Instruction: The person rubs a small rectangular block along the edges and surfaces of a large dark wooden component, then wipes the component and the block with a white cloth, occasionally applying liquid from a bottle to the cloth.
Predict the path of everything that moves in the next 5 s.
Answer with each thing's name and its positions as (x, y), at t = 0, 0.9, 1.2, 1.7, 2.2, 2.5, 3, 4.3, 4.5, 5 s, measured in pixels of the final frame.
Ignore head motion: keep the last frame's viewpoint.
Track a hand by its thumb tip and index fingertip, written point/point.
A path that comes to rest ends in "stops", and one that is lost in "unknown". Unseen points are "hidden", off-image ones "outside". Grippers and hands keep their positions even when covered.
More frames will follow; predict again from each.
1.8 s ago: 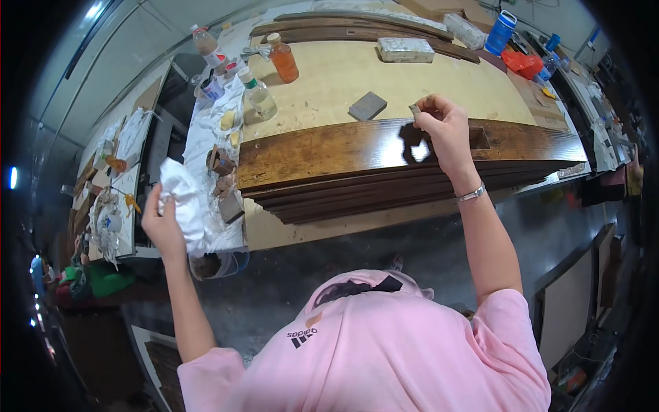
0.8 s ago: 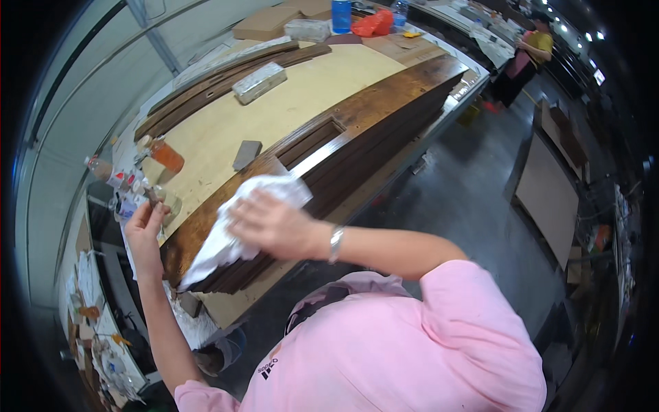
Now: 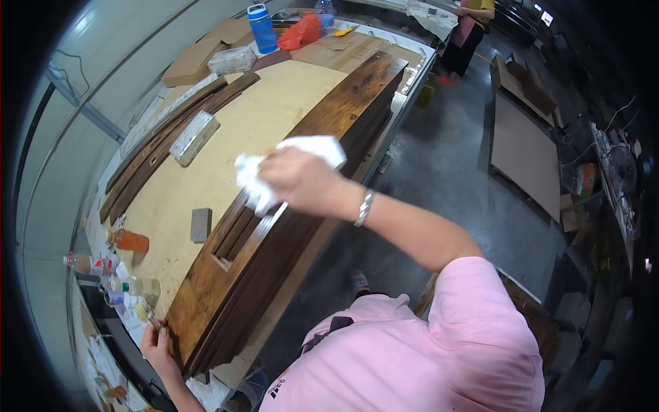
white cloth: (280, 168) (358, 79) (341, 108) (329, 128) (213, 315) (313, 167) (245, 315) (238, 312) (259, 303) (191, 304)
small rectangular sanding block: (154, 321) (154, 332) (153, 333) (154, 321) (159, 318) (157, 307) (191, 272) (223, 246) (228, 266) (159, 273)
left hand: (164, 328)/(163, 323) (158, 338)/(153, 329) (155, 336)/(160, 335) (163, 331)/(164, 329) (167, 325)/(169, 326) (169, 319)/(170, 318) (218, 294)/(190, 269) (235, 302)/(199, 281) (263, 273)/(233, 261) (170, 283)/(170, 276)
right hand: (281, 179)/(271, 168) (363, 77)/(359, 73) (353, 118)/(344, 108) (333, 149)/(321, 136) (224, 348)/(201, 342) (322, 173)/(300, 164) (197, 293)/(178, 274) (229, 260)/(207, 243) (235, 284)/(214, 270) (283, 235)/(250, 207)

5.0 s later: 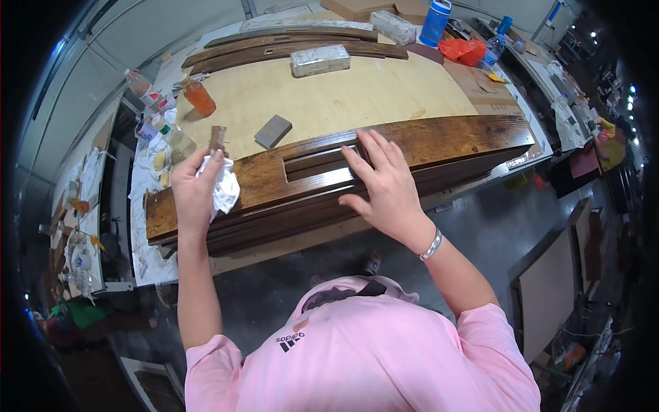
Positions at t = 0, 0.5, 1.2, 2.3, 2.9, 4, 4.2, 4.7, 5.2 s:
white cloth: (222, 186) (228, 201) (230, 205) (221, 203) (166, 241) (224, 255) (220, 259) (220, 235) (199, 252)
small rectangular sanding block: (217, 139) (218, 152) (220, 155) (203, 160) (117, 224) (174, 238) (174, 240) (202, 178) (155, 231)
long dark wooden panel with rectangular slot: (360, 154) (368, 155) (350, 160) (375, 163) (376, 152) (363, 157) (362, 160) (371, 163) (371, 163)
left hand: (220, 155)/(224, 149) (219, 168)/(228, 161) (221, 173)/(230, 163) (203, 179)/(209, 165) (128, 237)/(135, 209) (190, 249)/(183, 229) (188, 249)/(182, 231) (227, 219)/(215, 202) (247, 239)/(238, 221)
right hand: (350, 196)/(347, 152) (283, 188)/(274, 165) (279, 173)/(272, 154) (375, 185)/(371, 147) (355, 142)/(357, 129) (384, 183)/(356, 125) (383, 183)/(357, 129) (203, 191)/(195, 175) (161, 223)/(158, 223)

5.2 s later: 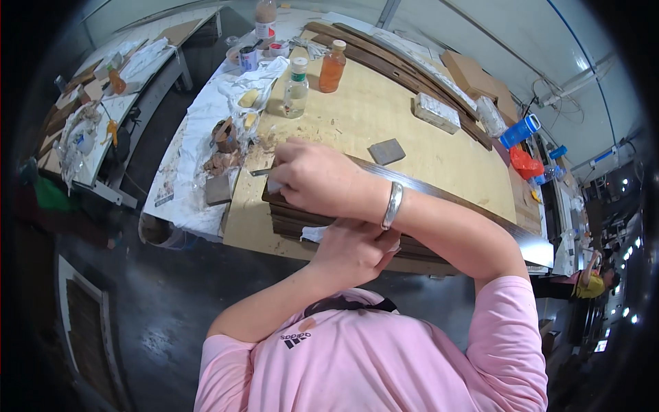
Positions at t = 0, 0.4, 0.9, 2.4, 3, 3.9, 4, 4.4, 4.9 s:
white cloth: (315, 235) (319, 236) (368, 231) (238, 168) (239, 144) (336, 138) (343, 140) (317, 117) (197, 185)
small rectangular sanding block: (274, 183) (280, 164) (310, 127) (363, 156) (475, 197) (473, 203) (474, 204) (472, 206) (484, 209)
grey sanding sponge: (386, 151) (386, 151) (386, 151) (386, 151) (386, 151) (370, 149) (376, 154) (366, 93) (232, 131)
left hand: (387, 250)/(397, 232) (391, 248)/(397, 233) (388, 246)/(396, 234) (269, 147)/(268, 147) (261, 135)/(261, 135) (357, 165)/(363, 137) (361, 162)/(372, 137) (352, 108)/(364, 75) (227, 160)/(229, 119)
right hand: (292, 181)/(284, 176) (296, 168)/(288, 163) (311, 134)/(310, 129) (361, 156)/(367, 158) (474, 195)/(472, 196) (473, 207)/(473, 201) (473, 206)/(473, 201) (472, 207)/(469, 203) (488, 210)/(484, 205)

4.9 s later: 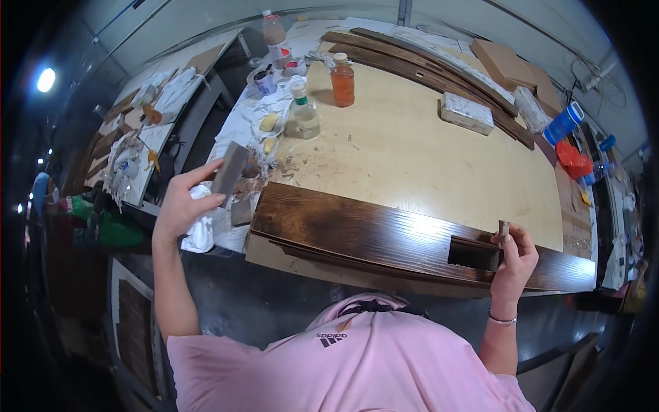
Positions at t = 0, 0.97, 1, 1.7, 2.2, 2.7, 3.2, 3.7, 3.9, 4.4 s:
white cloth: (200, 221) (252, 206) (260, 228) (232, 243) (279, 259) (279, 251) (359, 224) (333, 225) (329, 216) (328, 205)
small rectangular sanding block: (502, 232) (497, 222) (481, 214) (302, 178) (470, 214) (517, 227) (580, 249) (592, 253) (596, 254) (590, 266)
long dark wooden panel with rectangular slot: (489, 256) (489, 256) (489, 256) (489, 256) (489, 256) (489, 256) (486, 248) (471, 241) (504, 252) (512, 254)
grey sanding sponge: (230, 170) (336, 170) stops
left hand: (221, 200)/(223, 161) (278, 216)/(275, 184) (282, 232)/(282, 197) (295, 271)/(298, 233) (287, 262)/(293, 228) (289, 259)/(304, 227) (402, 225)/(414, 201) (379, 208)/(382, 192) (372, 206)/(374, 191) (365, 198)/(363, 185)
right hand: (507, 233)/(504, 226) (497, 220)/(496, 216) (478, 212)/(478, 209) (300, 184)/(315, 181) (465, 215)/(473, 223) (516, 226)/(521, 232) (575, 248)/(575, 251) (591, 255)/(591, 256) (593, 253)/(595, 255) (589, 269)/(590, 267)

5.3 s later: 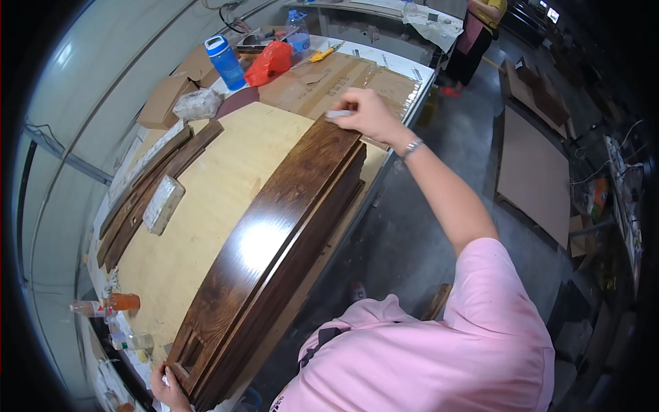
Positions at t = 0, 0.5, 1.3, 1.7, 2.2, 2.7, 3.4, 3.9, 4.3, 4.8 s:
white cloth: (162, 391) (165, 383) (166, 397) (165, 411) (164, 402) (164, 404) (160, 407) (150, 410) (153, 396) (151, 402)
small rectangular sanding block: (339, 113) (348, 168) (302, 204) (216, 344) outside (186, 400) (211, 261) (204, 260) (253, 268) (324, 188)
long dark wooden panel with rectangular slot: (216, 304) (213, 306) (207, 320) (211, 328) (206, 322) stops
left hand: (164, 370)/(160, 366) (163, 370)/(160, 366) (165, 369)/(161, 365) (168, 389)/(160, 378) (167, 390)/(163, 380) (167, 391)/(162, 381) (161, 391)/(156, 386) stops
right hand: (336, 120)/(338, 114) (350, 166)/(352, 156) (306, 208)/(301, 197) (224, 344)/(212, 344) outside (195, 398)/(185, 400) (213, 268)/(216, 257) (207, 268)/(208, 258) (257, 276)/(255, 268) (316, 195)/(324, 191)

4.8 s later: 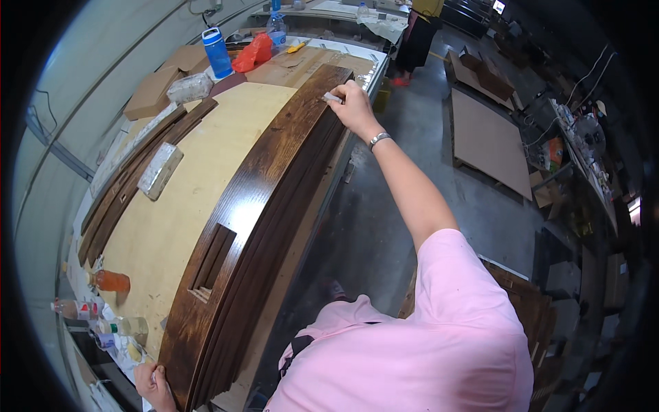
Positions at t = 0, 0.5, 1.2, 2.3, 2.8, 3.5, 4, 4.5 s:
white cloth: (150, 389) (150, 381) (150, 391) (153, 379) outside (150, 385) (159, 373) (130, 368)
small rectangular sanding block: (332, 98) (279, 175) hidden (207, 227) (183, 310) (187, 310) (188, 315) (193, 343)
left hand: (156, 368)/(155, 369) (155, 367)/(153, 368) (153, 364)/(152, 364) (155, 356)/(151, 355) (133, 395)/(118, 389) (161, 379)/(136, 370) (160, 384)/(148, 372) (104, 385)/(98, 352)
right hand: (326, 103)/(331, 102) (281, 184)/(283, 178) (207, 354)/(211, 348) (205, 240)/(198, 225) (188, 319)/(169, 297) (194, 306)/(179, 291) (191, 309)/(182, 298) (170, 326)/(150, 303)

